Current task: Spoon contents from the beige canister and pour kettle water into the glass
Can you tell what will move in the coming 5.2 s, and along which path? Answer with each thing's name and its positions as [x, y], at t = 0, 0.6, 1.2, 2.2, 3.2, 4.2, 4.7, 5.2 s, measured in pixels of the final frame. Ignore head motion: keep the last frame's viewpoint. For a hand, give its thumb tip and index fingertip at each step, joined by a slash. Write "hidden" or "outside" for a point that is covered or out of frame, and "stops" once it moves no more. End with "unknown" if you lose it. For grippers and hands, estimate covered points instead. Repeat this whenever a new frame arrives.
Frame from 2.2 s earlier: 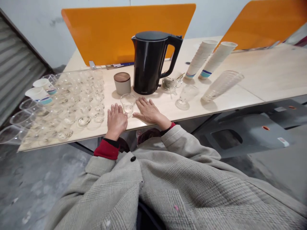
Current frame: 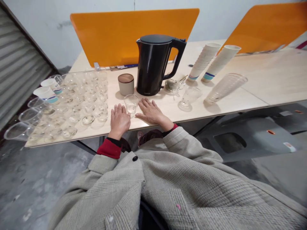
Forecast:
clear plastic cup: [131, 104] [131, 104] [131, 104] [131, 104] [130, 105] [111, 74] stops
left hand: [128, 113]/[123, 106] [128, 113]/[124, 106] [128, 113]/[123, 106] [128, 113]/[123, 106] [128, 115]/[124, 108] [132, 118]/[129, 110] stops

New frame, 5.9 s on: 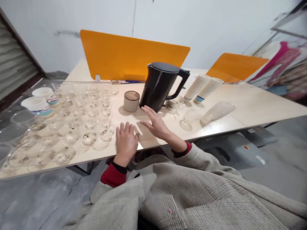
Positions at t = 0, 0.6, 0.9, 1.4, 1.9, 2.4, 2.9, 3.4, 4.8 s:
clear plastic cup: [190, 118] [190, 118] [193, 115] [198, 114] [153, 115] [137, 119] stops
beige canister: [131, 103] [131, 103] [131, 103] [131, 103] [131, 103] [131, 103] [131, 103] [129, 104] [141, 134]
round wooden lid: [132, 95] [132, 95] [132, 95] [132, 95] [132, 95] [132, 95] [132, 95] [129, 96] [145, 126]
left hand: [135, 134]/[131, 125] [136, 131]/[129, 124] [136, 131]/[129, 124] [136, 131]/[131, 123] [132, 132]/[128, 124] [133, 132]/[129, 124] [133, 133]/[129, 125] [134, 132]/[129, 125] [150, 141]/[137, 123]
right hand: [140, 121]/[139, 108] [184, 115]/[184, 107] [195, 117]/[190, 118] [204, 110]/[198, 114] [155, 116]/[150, 120] [139, 121]/[136, 125] [146, 104]/[142, 97] [124, 102]/[126, 93] [142, 139]/[143, 117]

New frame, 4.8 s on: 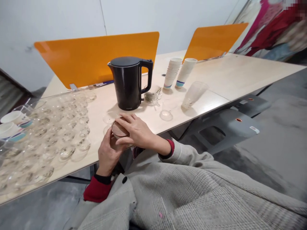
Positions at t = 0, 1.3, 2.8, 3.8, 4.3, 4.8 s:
beige canister: [118, 136] [123, 137] [125, 135] [125, 136] [126, 135] [122, 138]
round wooden lid: [119, 128] [122, 128] [124, 127] [125, 128] [126, 127] [121, 131]
black electric kettle: [128, 83] [128, 83] [128, 85] [139, 79] stops
ribbed glass mug: [153, 95] [158, 94] [160, 96] stops
right hand: [114, 143]/[113, 120] [170, 92]/[165, 92] [140, 72]/[144, 65] [152, 67]/[155, 64] [159, 67]/[162, 48] [114, 145]/[114, 120]

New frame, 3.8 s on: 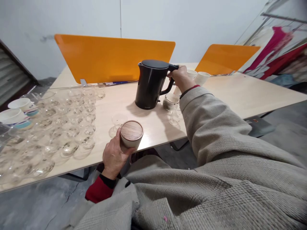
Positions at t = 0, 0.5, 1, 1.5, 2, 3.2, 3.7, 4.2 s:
beige canister: [131, 139] [131, 138] [127, 141] [124, 142] [126, 140] stops
round wooden lid: [131, 130] [132, 130] [129, 134] [124, 137] [136, 122] [144, 129] stops
small gold spoon: hidden hidden hidden hidden hidden [176, 100] [185, 98] [139, 132]
right hand: [166, 74]/[169, 71] [175, 75]/[181, 57] [121, 147]/[123, 121] [115, 146]/[119, 124] [128, 123]/[129, 109] [179, 100]/[179, 100] [199, 97]/[193, 98] [156, 132]/[147, 135]

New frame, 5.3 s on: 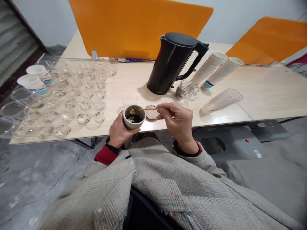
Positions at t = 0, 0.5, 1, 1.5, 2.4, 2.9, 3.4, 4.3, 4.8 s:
round wooden lid: [152, 113] [152, 113] [152, 113] [152, 113] [152, 113] [152, 113] [152, 113] [152, 113] [156, 105]
small gold spoon: [144, 109] [142, 114] [145, 108] [148, 93] [141, 116] [142, 117] [193, 91] hidden hidden
right hand: [159, 108]/[154, 109] [152, 111]/[149, 113] [160, 106]/[158, 107] [163, 99]/[159, 98] [148, 114]/[144, 111] [142, 123]/[147, 107] [216, 92]/[210, 93] [154, 112]/[157, 101] [146, 111]/[149, 96]

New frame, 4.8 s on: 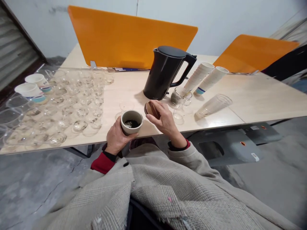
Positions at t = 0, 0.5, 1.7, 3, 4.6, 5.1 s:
clear plastic cup: [123, 108] [123, 108] [123, 108] [125, 109] [134, 109] [134, 109]
beige canister: [131, 124] [128, 129] [131, 84] [128, 88] stops
round wooden lid: [152, 110] [129, 122] [133, 74] [129, 80] stops
left hand: [136, 133]/[122, 115] [137, 133]/[123, 114] [136, 136]/[132, 125] [131, 113]/[119, 100] [131, 118]/[131, 120] [132, 119]/[132, 121]
right hand: [143, 117]/[145, 102] [123, 127]/[121, 111] [128, 84]/[131, 68] [148, 116]/[147, 110] [187, 56]/[186, 60] [182, 61]/[181, 68]

